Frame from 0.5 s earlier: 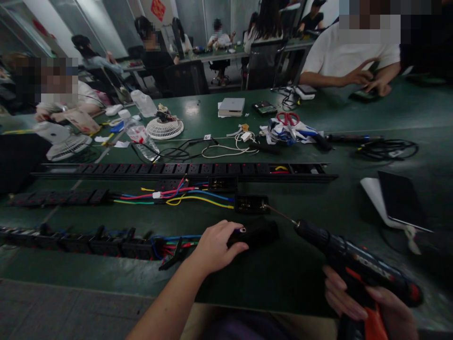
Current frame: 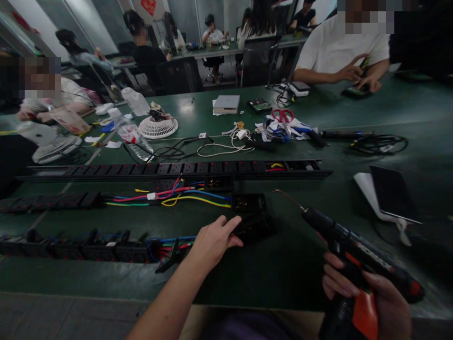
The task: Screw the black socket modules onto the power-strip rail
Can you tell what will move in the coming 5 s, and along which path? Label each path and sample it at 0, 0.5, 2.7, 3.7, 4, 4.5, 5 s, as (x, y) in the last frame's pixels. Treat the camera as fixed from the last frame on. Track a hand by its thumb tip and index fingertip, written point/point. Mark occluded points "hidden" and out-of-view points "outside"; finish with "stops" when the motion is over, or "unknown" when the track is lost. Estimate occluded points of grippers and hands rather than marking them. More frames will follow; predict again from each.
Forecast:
black and orange cordless screwdriver: (356, 257) (358, 255) (331, 235) stops
black end module with wires: (251, 227) (253, 230) (255, 230) (241, 236) (238, 233) (243, 238) (245, 236)
left hand: (240, 240)/(239, 221) (243, 245)/(231, 231) (245, 244)/(230, 235) (229, 221)/(235, 225) (221, 217)/(221, 232) (233, 223)/(220, 239) (233, 227)/(229, 233)

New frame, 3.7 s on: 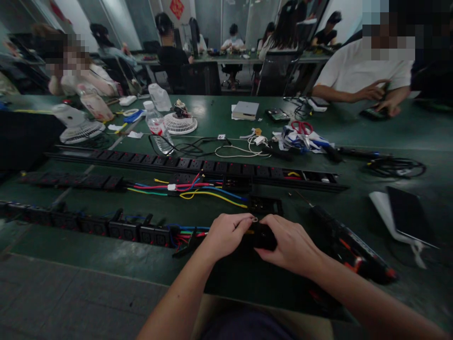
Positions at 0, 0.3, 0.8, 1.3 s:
left hand: (250, 220)/(254, 225) (246, 214)/(242, 229) (253, 222)/(238, 236) (252, 227)/(246, 232)

